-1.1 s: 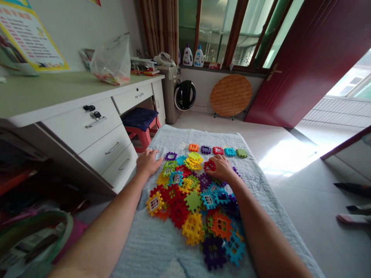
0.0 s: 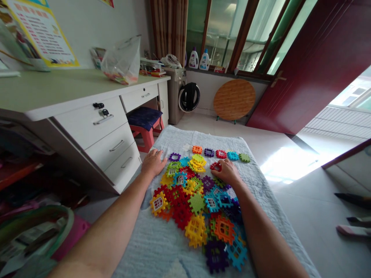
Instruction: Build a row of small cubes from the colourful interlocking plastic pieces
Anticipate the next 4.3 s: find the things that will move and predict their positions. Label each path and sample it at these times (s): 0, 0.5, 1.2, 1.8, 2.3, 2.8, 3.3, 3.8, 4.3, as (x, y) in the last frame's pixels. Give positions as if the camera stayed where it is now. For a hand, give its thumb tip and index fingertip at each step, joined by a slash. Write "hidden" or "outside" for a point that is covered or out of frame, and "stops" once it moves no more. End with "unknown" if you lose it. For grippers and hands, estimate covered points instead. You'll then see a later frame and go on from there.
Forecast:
red plastic piece: (216, 167) (222, 152) stops
right hand: (213, 170)/(218, 168) (221, 157)/(222, 150) (220, 158)/(220, 149) (224, 175)/(221, 168) (221, 176)/(218, 174) stops

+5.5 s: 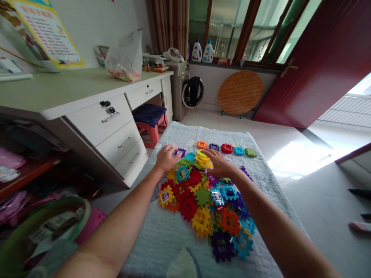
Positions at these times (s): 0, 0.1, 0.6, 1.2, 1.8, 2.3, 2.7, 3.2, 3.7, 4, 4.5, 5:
yellow plastic piece: hidden hidden hidden hidden hidden (218, 172) (220, 169) (222, 167) (226, 167) (220, 167) (216, 170) (217, 170)
purple frame piece: (180, 152) (181, 152) (187, 158) stops
left hand: (181, 154)/(180, 151) (181, 156)/(180, 152) (185, 158)/(186, 158) (177, 154)/(179, 150) (170, 154)/(173, 149) (169, 153)/(173, 150) (166, 154)/(168, 151) (166, 154)/(168, 151) (166, 154)/(166, 149) stops
right hand: (208, 171)/(201, 154) (207, 171)/(197, 154) (217, 175)/(209, 165) (217, 176)/(213, 168) (214, 183)/(211, 172) (217, 174)/(215, 171) (221, 169)/(221, 170) (223, 167)/(225, 169) (226, 164)/(227, 160) (222, 167)/(221, 161) (218, 171)/(216, 166) (214, 182)/(214, 168)

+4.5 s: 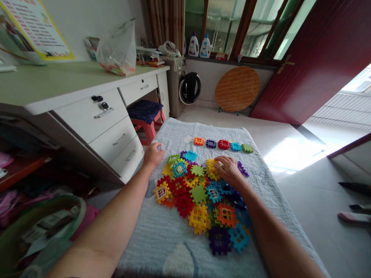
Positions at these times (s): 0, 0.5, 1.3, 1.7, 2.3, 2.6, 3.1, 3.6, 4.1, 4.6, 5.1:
yellow plastic piece: (213, 165) (213, 165) (211, 163) (209, 162) (185, 140) stops
right hand: (214, 166)/(213, 161) (210, 177)/(211, 163) (209, 166)/(213, 162) (208, 167)/(211, 161) (183, 144)/(187, 137) (184, 144)/(188, 138) (187, 132)/(191, 131) (185, 144)/(187, 137) (223, 147)/(222, 142) (244, 162)/(240, 162) (245, 163)/(241, 162)

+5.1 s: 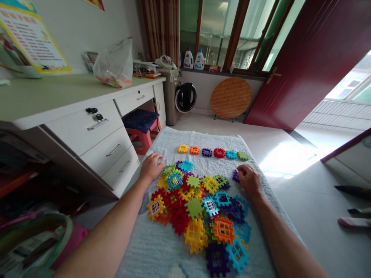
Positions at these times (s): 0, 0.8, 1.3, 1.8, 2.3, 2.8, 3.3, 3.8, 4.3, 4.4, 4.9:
solid lime green piece: hidden hidden hidden hidden hidden hidden (208, 180) (212, 178) stops
lime green frame piece: hidden hidden hidden hidden hidden hidden (169, 170) (169, 170) (168, 166) (168, 163) (181, 167)
left hand: (161, 162)/(163, 158) (161, 161)/(163, 158) (161, 161)/(162, 158) (161, 161)/(162, 158) (161, 161)/(162, 158) (161, 161)/(162, 159) (161, 161)/(163, 158) (165, 162)/(166, 158) (171, 172)/(175, 164) (171, 168)/(175, 162) (184, 168)/(190, 159)
right hand: (240, 171)/(237, 171) (227, 183)/(220, 176) (223, 188)/(219, 176) (228, 183)/(221, 167) (228, 183)/(218, 170) (207, 191)/(205, 175) (217, 187)/(207, 172) (212, 180)/(207, 176) (217, 175)/(211, 169) (216, 176)/(210, 170) (212, 179)/(207, 176)

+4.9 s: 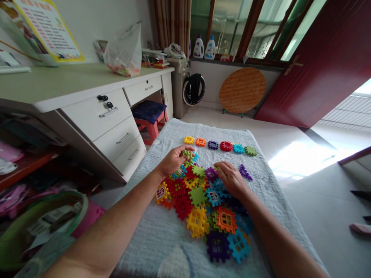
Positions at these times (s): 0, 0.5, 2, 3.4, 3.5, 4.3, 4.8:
lime green window piece: hidden hidden (186, 157) (171, 150) (171, 154) (173, 155) (179, 139)
solid lime green piece: (217, 168) (218, 170) (207, 173) hidden hidden hidden hidden
lime green frame piece: (187, 157) (195, 177) stops
left hand: (190, 158)/(195, 150) (174, 162)/(184, 153) (189, 166)/(192, 150) (172, 157)/(174, 146) (170, 159)/(174, 148) (170, 160)/(173, 152) (175, 144)/(181, 136)
right hand: (217, 170)/(212, 168) (216, 173)/(212, 167) (207, 179)/(210, 159) (225, 169)/(224, 159) (225, 169)/(223, 159) (230, 166)/(229, 159) (235, 164)/(235, 158)

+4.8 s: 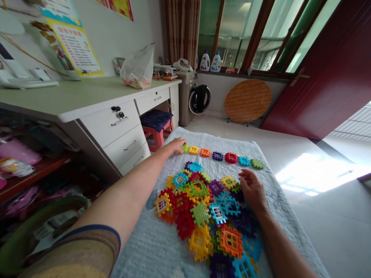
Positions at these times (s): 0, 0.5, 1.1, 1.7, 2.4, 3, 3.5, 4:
left hand: (180, 154)/(186, 146) (180, 154)/(186, 147) (193, 166)/(196, 164) (203, 185)/(213, 186) (191, 183)/(191, 178) (188, 175)/(187, 172) (189, 173)/(189, 170) (189, 169)/(190, 167)
right hand: (240, 177)/(241, 171) (240, 178)/(240, 172) (244, 176)/(244, 173) (235, 183)/(231, 178) (236, 184)/(231, 178) (244, 182)/(239, 176) (242, 178)/(239, 175) (241, 176)/(237, 172)

